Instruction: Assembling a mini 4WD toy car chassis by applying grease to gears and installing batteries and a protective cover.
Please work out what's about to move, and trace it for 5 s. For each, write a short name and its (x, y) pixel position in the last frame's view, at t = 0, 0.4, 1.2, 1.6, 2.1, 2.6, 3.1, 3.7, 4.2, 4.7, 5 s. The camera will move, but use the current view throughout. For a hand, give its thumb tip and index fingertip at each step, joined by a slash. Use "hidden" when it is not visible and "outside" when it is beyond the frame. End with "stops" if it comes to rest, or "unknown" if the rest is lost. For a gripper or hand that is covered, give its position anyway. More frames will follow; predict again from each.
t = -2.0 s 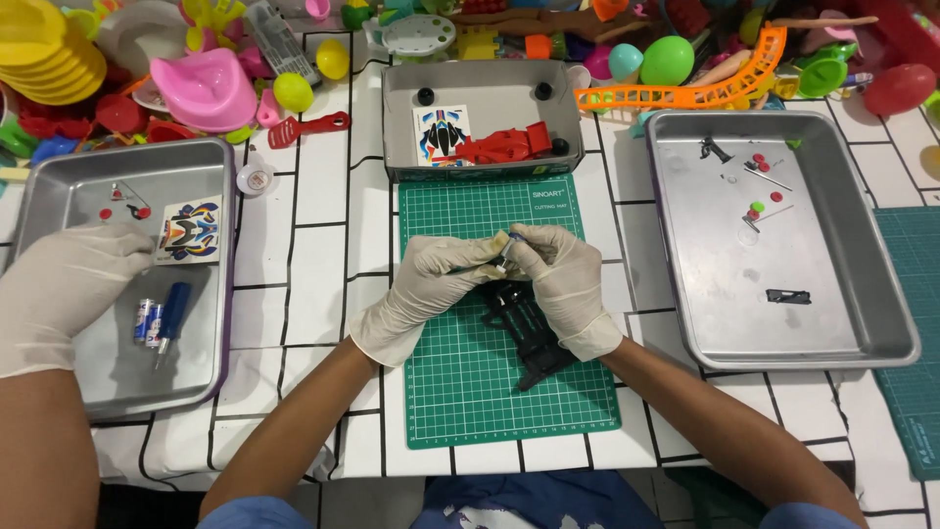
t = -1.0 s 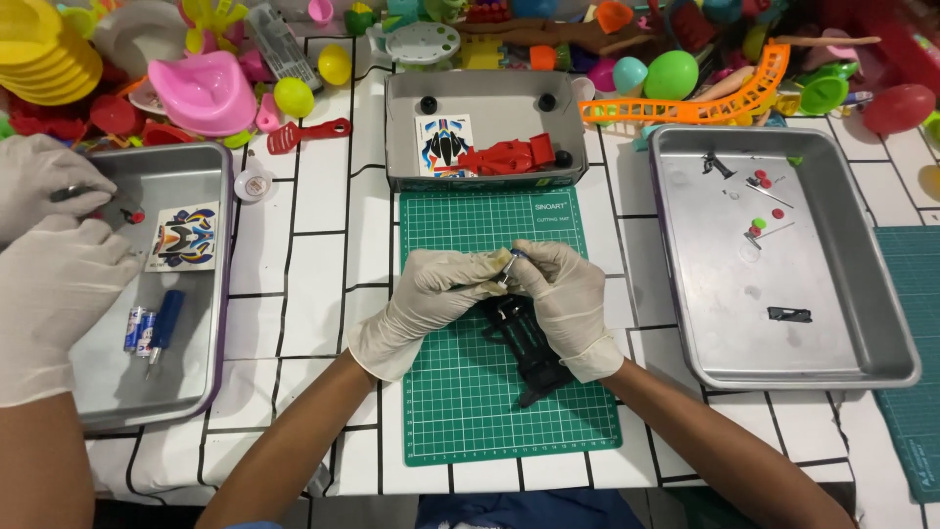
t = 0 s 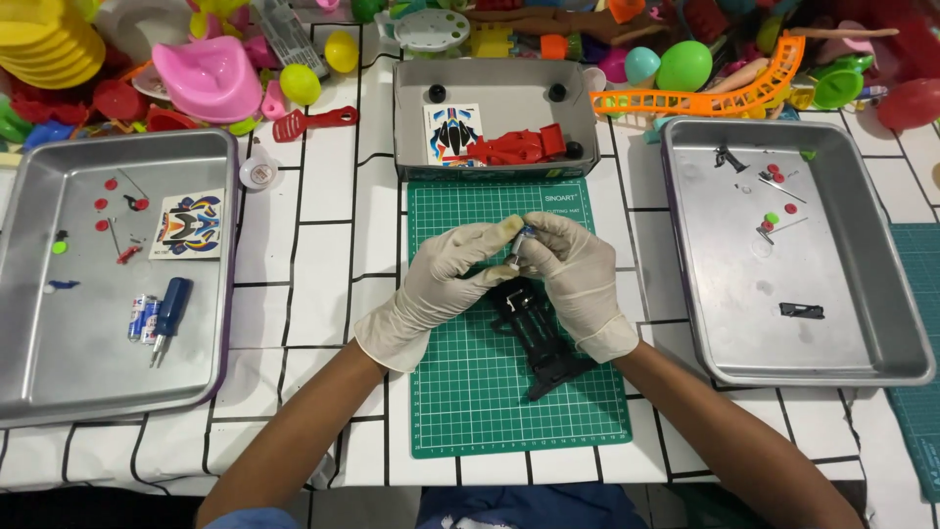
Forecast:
small silver and blue motor: (520, 242) (519, 244) (518, 245) (518, 245) (514, 253) (523, 257) (514, 256) (539, 220) (516, 251) (530, 246) (528, 256)
left hand: (526, 280)/(521, 232) (520, 279)/(521, 223) (517, 277)/(519, 222) (520, 278)/(524, 230) (518, 274)/(522, 237) (529, 282)/(531, 241) (514, 278)/(519, 235) (522, 272)/(517, 227) (523, 261)/(515, 239) (511, 273)/(503, 225) (481, 312)/(487, 267)
right hand: (521, 240)/(525, 216) (514, 248)/(521, 220) (512, 245)/(517, 222) (513, 247)/(520, 231) (515, 250)/(523, 239) (521, 252)/(529, 239) (513, 252)/(522, 242) (535, 222)/(548, 202) (514, 253)/(522, 230) (528, 257)/(522, 236) (537, 264)/(528, 247)

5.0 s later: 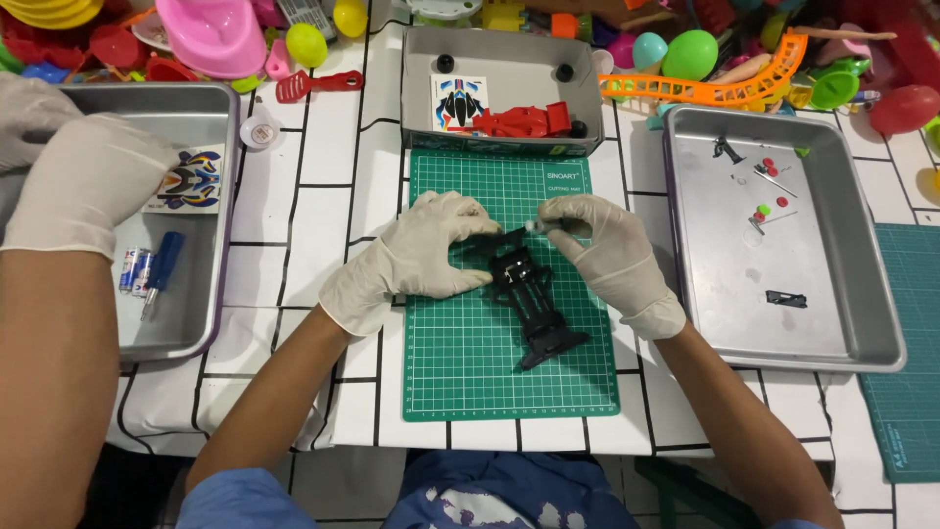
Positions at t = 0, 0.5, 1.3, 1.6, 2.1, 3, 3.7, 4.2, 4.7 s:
small silver and blue motor: (538, 226) (520, 268) (514, 280) (512, 280) (507, 280) (512, 283) (512, 282) (513, 275) (509, 260)
black toy car chassis: (529, 301) (505, 309) (513, 315) (510, 315) (508, 315) (508, 315) (514, 314) (515, 314) (511, 296)
left hand: (487, 281)/(494, 237) (491, 252)/(506, 235) (493, 254)/(500, 245) (494, 254)/(500, 245) (496, 255)/(502, 247) (492, 256)/(498, 246) (490, 255)/(498, 246) (492, 253)/(498, 242) (481, 231)/(497, 196)
right hand: (546, 235)/(539, 217) (525, 279)/(519, 266) (509, 286)/(513, 281) (512, 284)/(512, 283) (509, 284)/(507, 277) (520, 304)/(515, 269) (513, 297)/(510, 276) (511, 294)/(512, 274) (799, 291)/(784, 292)

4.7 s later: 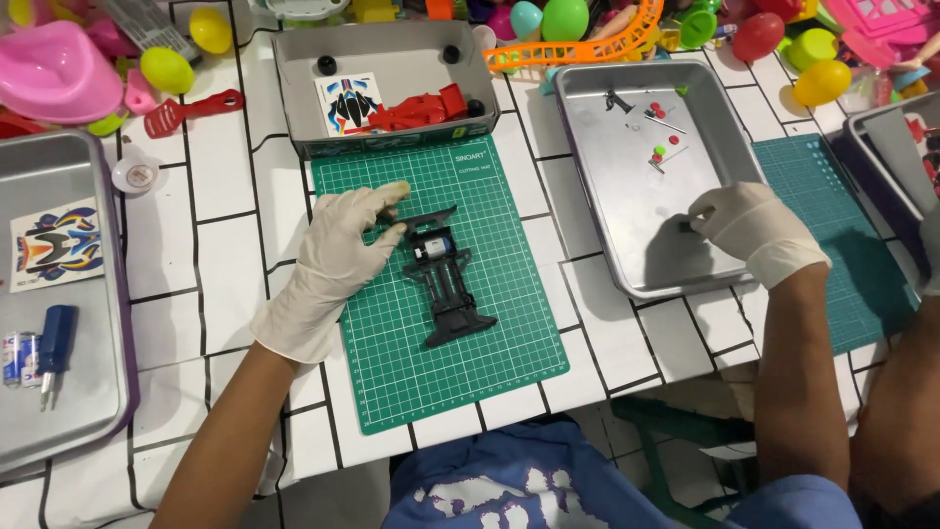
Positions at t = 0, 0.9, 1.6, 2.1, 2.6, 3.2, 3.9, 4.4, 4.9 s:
black plastic cover piece: (689, 223) (655, 208) (646, 192) (643, 173) (659, 141) (642, 176) (638, 184) stops
left hand: (401, 229)/(407, 191) (395, 225)/(394, 175) (395, 220)/(396, 190) (395, 218)/(400, 206) (404, 221)/(401, 207) (409, 227)/(401, 212) stops
right hand: (704, 220)/(693, 223) (660, 212)/(655, 199) (654, 199)/(653, 188) (656, 180)/(648, 175) (674, 147)/(666, 139) (649, 187)/(640, 166) (653, 123)/(649, 114) (674, 171)/(667, 159) (662, 161)/(657, 152)

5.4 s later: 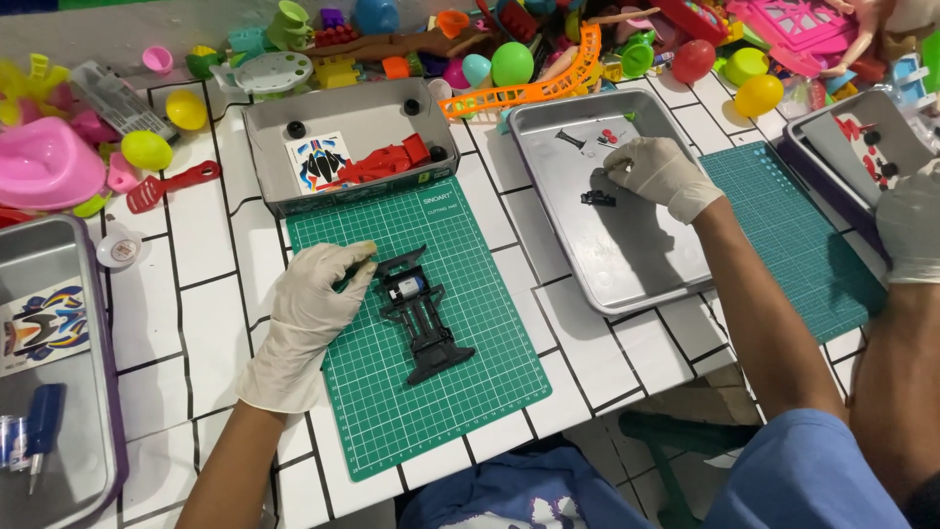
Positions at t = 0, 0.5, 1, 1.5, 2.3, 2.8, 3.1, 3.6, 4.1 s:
small metal contact clip: hidden (581, 161) (458, 282) (590, 217) stops
black toy wheel: (438, 153) (438, 153) (438, 153) (438, 153) (438, 153) (438, 153) (438, 153) (438, 153) (417, 155)
left hand: (377, 264)/(374, 252) (374, 260)/(372, 238) (373, 251)/(365, 227) (361, 253)/(355, 234) (332, 245)/(321, 209) (338, 241)/(326, 206) (337, 246)/(325, 212) (337, 243)/(324, 214) (338, 247)/(328, 222)
right hand: (612, 177)/(607, 168) (594, 163)/(582, 161) (496, 270)/(471, 269) (606, 212)/(610, 226) (432, 138)/(443, 128) (428, 130)/(423, 127) (443, 131)/(447, 135) (437, 110)/(436, 123) (422, 161)/(435, 162)

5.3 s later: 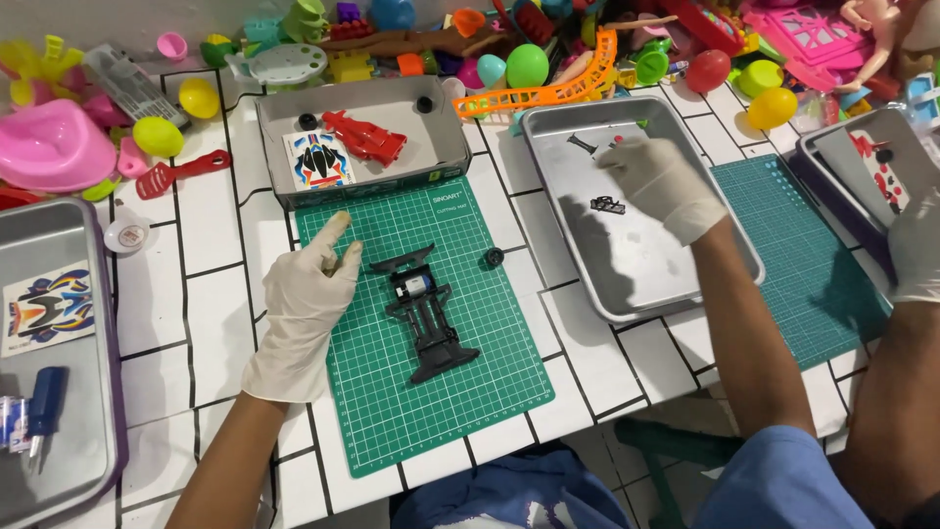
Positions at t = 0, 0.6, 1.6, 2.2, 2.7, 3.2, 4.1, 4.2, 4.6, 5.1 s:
thin metal axle: hidden hidden (414, 228) (352, 233) (353, 241) (360, 233) (627, 213) (619, 228) hidden hidden
black toy wheel: (492, 257) (485, 255) (351, 210) (343, 231) (341, 231) (347, 231) (333, 223) (347, 220) (449, 231) hidden
left hand: (349, 249)/(344, 218) (478, 251)/(456, 238) (347, 212)/(361, 200) (340, 228)/(358, 220) (341, 229)/(353, 218) (354, 235)/(349, 213) (351, 232)/(330, 202) (360, 230)/(325, 187) (448, 239)/(457, 197) (433, 239)/(420, 182)
right hand: (606, 172)/(594, 165) (684, 197)/(674, 200) (437, 224)/(412, 225) (391, 230)/(377, 209) (388, 247)/(368, 241) (383, 251)/(364, 228) (644, 221)/(648, 233) (641, 230)/(627, 240) (548, 221)/(543, 199) (595, 227)/(591, 208)

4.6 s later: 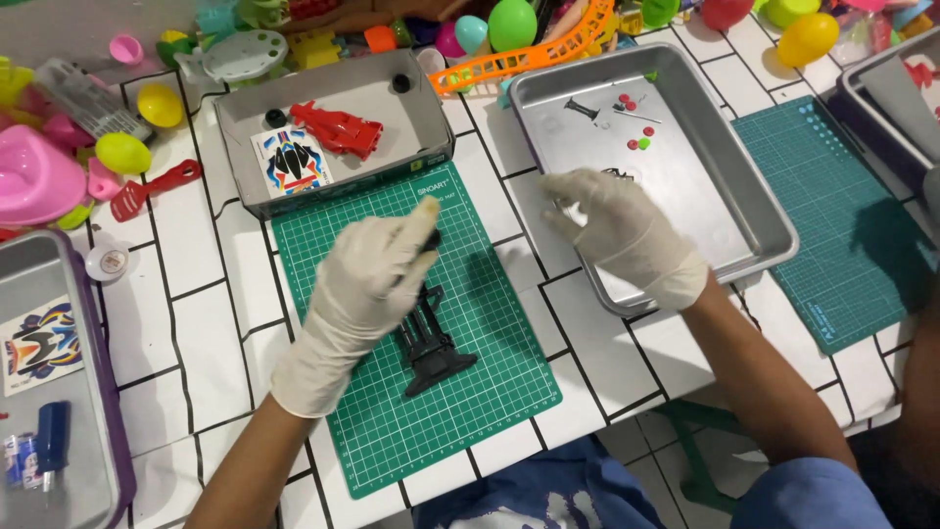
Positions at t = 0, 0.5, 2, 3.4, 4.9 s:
small metal contact clip: (601, 210) (599, 205) (599, 204) (448, 339) hidden
black toy wheel: (430, 240) hidden hidden (656, 219) (656, 219)
left hand: (430, 249)/(433, 205) (412, 252)/(390, 193) (319, 256)/(311, 239) (423, 346)/(402, 358) (400, 348)/(393, 348)
right hand: (542, 215)/(535, 191) (597, 216)/(592, 195) (606, 207)/(610, 204) (469, 333)/(455, 329) (465, 319)/(445, 325)

